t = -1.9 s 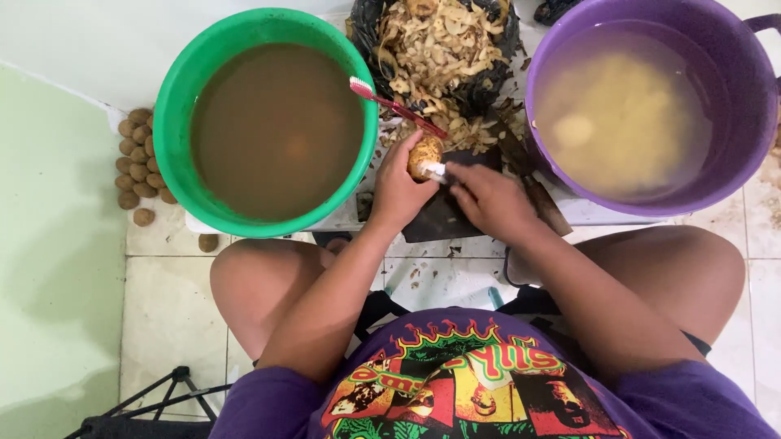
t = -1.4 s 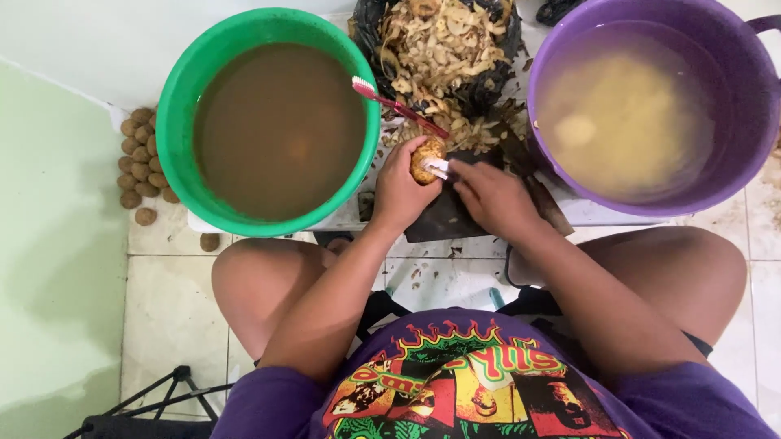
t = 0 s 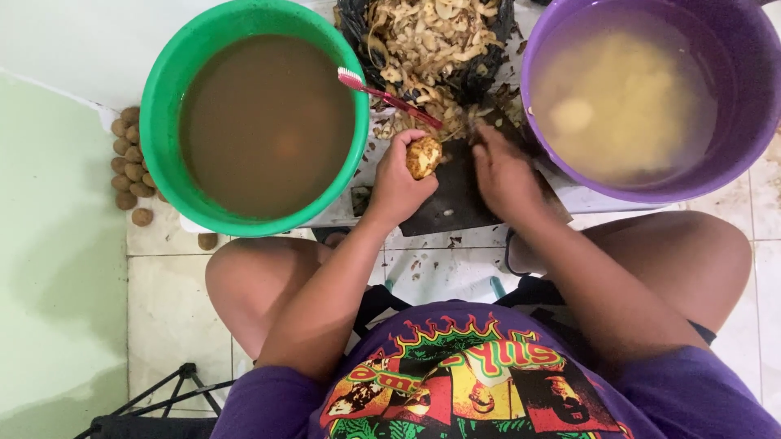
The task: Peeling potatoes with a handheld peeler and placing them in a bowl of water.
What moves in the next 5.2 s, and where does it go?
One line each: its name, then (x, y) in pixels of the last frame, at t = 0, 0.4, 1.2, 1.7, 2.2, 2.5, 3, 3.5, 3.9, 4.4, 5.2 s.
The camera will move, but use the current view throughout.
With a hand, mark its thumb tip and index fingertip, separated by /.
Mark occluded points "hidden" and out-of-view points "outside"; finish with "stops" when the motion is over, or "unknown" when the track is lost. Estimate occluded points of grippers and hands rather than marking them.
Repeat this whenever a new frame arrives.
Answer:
partly peeled potato: (423, 157) (425, 160) (423, 152) (426, 159) (423, 155) (427, 157) (426, 153) (424, 149) (426, 152) (423, 151) (440, 162)
metal peeler with orange handle: (475, 129) (475, 129) (439, 172) (438, 170) (463, 141) (448, 154) (450, 147) (473, 128) (455, 142) (470, 128) (468, 156)
left hand: (433, 178)/(422, 135) (431, 182)/(425, 137) (435, 171)/(418, 129) (442, 173)/(423, 133) (438, 171)/(420, 130) (442, 170)/(425, 132) (439, 163)/(420, 131) (436, 162)/(415, 133) (437, 164)/(417, 137) (434, 163)/(412, 137) (451, 180)/(433, 146)
right hand: (477, 156)/(479, 134) (478, 159)/(457, 136) (447, 187)/(441, 165) (447, 182)/(443, 161) (471, 157)/(470, 129) (455, 170)/(449, 145) (462, 167)/(457, 138) (478, 148)/(476, 117) (466, 161)/(463, 134) (476, 163)/(467, 124) (450, 178)/(482, 119)

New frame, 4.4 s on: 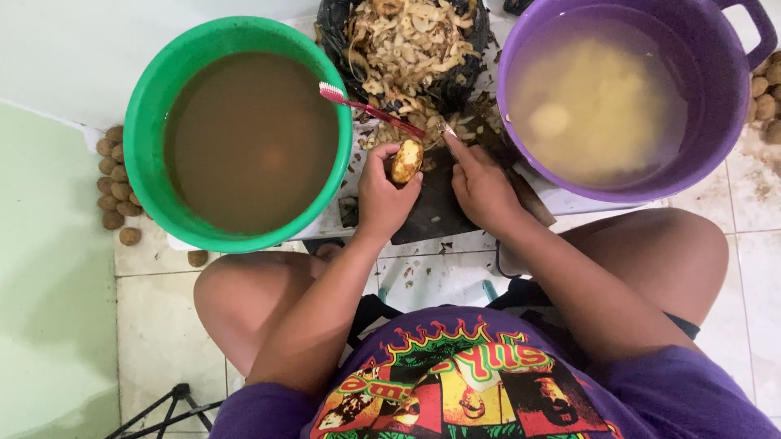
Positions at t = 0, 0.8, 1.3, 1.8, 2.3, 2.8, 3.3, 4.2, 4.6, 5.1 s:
partly peeled potato: (406, 161) (424, 170) (416, 167) (404, 169) stops
metal peeler with orange handle: (451, 137) (450, 164) (458, 145) (428, 174) (427, 176) (433, 170) (445, 151) (435, 146) (421, 178) (428, 158)
left hand: (418, 172)/(395, 148) (435, 187)/(416, 155) (428, 180)/(409, 146) (422, 184)/(408, 144) (428, 182)/(410, 145) (426, 178)/(407, 154) (414, 181)/(397, 145) (420, 191)/(409, 144) (416, 184)/(402, 140) (421, 184)/(402, 139)
right hand: (459, 170)/(448, 133) (435, 186)/(462, 128) (452, 165)/(465, 125) (437, 183)/(430, 161) (435, 189)/(432, 166) (438, 183)/(435, 157) (452, 169)/(448, 133) (449, 170)/(445, 146) (436, 187)/(427, 169) (441, 177)/(435, 154)

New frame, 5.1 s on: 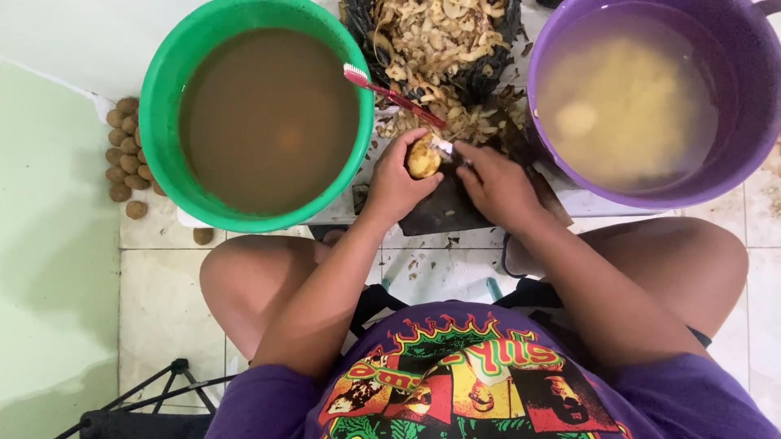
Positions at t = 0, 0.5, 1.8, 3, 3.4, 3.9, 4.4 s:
metal peeler with orange handle: (449, 150) (477, 136) (453, 159) (449, 161) (443, 168) (443, 167) (462, 146)
right hand: (461, 170)/(457, 146) (480, 153)/(475, 125) (459, 172)/(455, 148) (455, 176)/(456, 153) (454, 180)/(450, 159) (450, 183)/(454, 159) (463, 163)/(470, 146)

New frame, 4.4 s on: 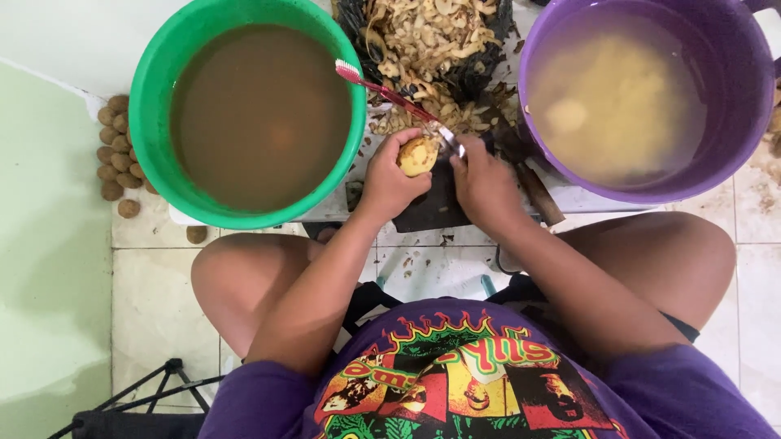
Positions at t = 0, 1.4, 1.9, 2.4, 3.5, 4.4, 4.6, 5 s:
partly peeled potato: (417, 156) (412, 152) (412, 148) (412, 153) (431, 165) (409, 148) stops
metal peeler with orange handle: (453, 143) (465, 137) (466, 142) (461, 151) (476, 136) (456, 147) (463, 150) (443, 158)
left hand: (432, 179)/(419, 132) (418, 169)/(405, 110) (425, 168)/(402, 114) (424, 166)/(409, 108) (433, 181)/(434, 129) (432, 163)/(404, 119) (415, 166)/(401, 121) (427, 161)/(400, 110)
right hand: (454, 160)/(461, 142) (475, 163)/(461, 118) (467, 172)/(475, 121) (459, 166)/(463, 128) (469, 159)/(490, 108) (465, 152)/(462, 133) (465, 162)/(462, 137) (448, 175)/(455, 153)

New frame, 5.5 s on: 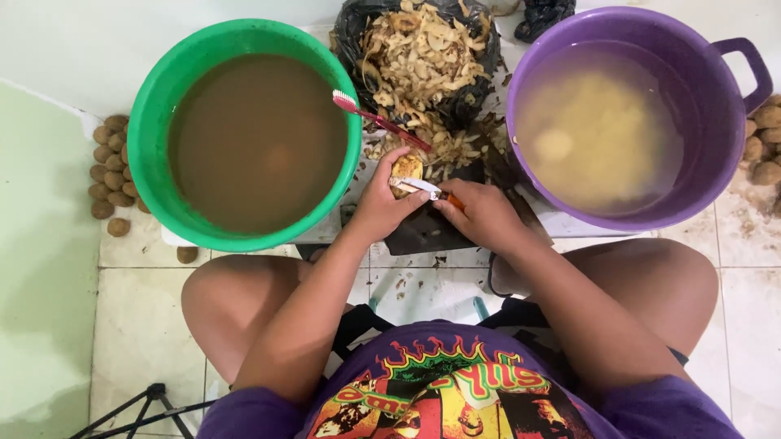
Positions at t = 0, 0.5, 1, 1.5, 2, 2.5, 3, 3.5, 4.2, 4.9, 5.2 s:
partly peeled potato: (406, 173) (396, 172) (395, 173) (402, 179) (403, 177) (406, 178) (405, 182) (423, 190) (414, 184) (406, 181) (417, 191)
metal peeler with orange handle: (430, 191) (440, 169) (444, 173) (432, 179) (424, 186) (425, 185) (426, 180) (445, 161) (446, 163) (455, 152) (443, 169)
left hand: (434, 192)/(410, 147) (408, 175)/(395, 146) (421, 186)/(396, 145) (415, 191)/(406, 155) (413, 190)/(400, 155) (413, 191)/(400, 154) (415, 191)/(396, 162) (438, 198)/(416, 174) (423, 198)/(414, 163) (419, 194)/(412, 160) (420, 201)/(419, 145)
right hand: (438, 204)/(438, 190) (449, 187)/(452, 178) (449, 186)/(457, 174) (440, 192)/(445, 182) (432, 198)/(435, 186) (431, 199)/(438, 185) (435, 195)/(441, 181) (453, 177)/(456, 162) (453, 178)/(457, 160) (458, 175)/(462, 169) (444, 183)/(456, 174)

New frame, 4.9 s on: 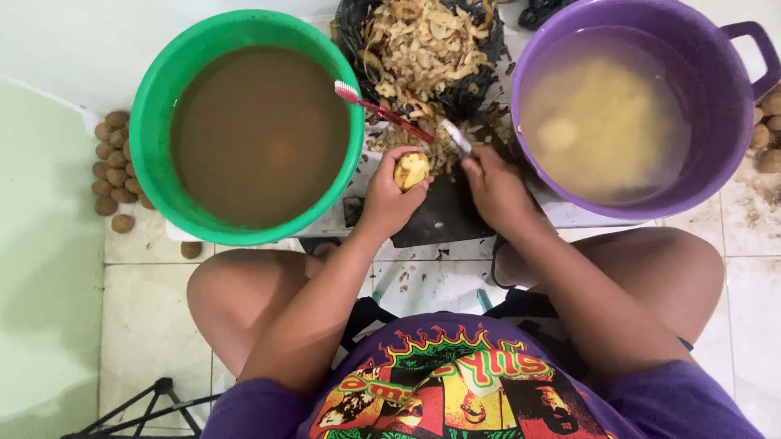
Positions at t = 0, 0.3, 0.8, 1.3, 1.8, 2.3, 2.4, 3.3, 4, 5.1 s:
partly peeled potato: (411, 171) (422, 181) (415, 170) (412, 165) (413, 166) (418, 171) (414, 167) (408, 165) (432, 189) (403, 161)
metal peeler with orange handle: (460, 141) (448, 159) (452, 155) (430, 180) (433, 179) (457, 145) (456, 142) (422, 182) (456, 141) (427, 176)
left hand: (423, 183)/(417, 149) (425, 191)/(424, 134) (427, 185)/(411, 152) (423, 187)/(411, 140) (427, 187)/(412, 140) (430, 190)/(416, 147) (427, 187)/(413, 144) (390, 154)/(403, 141) (417, 176)/(430, 163) (390, 157)/(395, 143)
right hand: (463, 164)/(467, 158) (449, 173)/(461, 164) (453, 173)/(463, 153) (436, 192)/(438, 171) (441, 194)/(442, 168) (463, 167)/(462, 135) (464, 175)/(450, 142) (437, 197)/(431, 170) (462, 163)/(465, 138) (438, 190)/(437, 171)

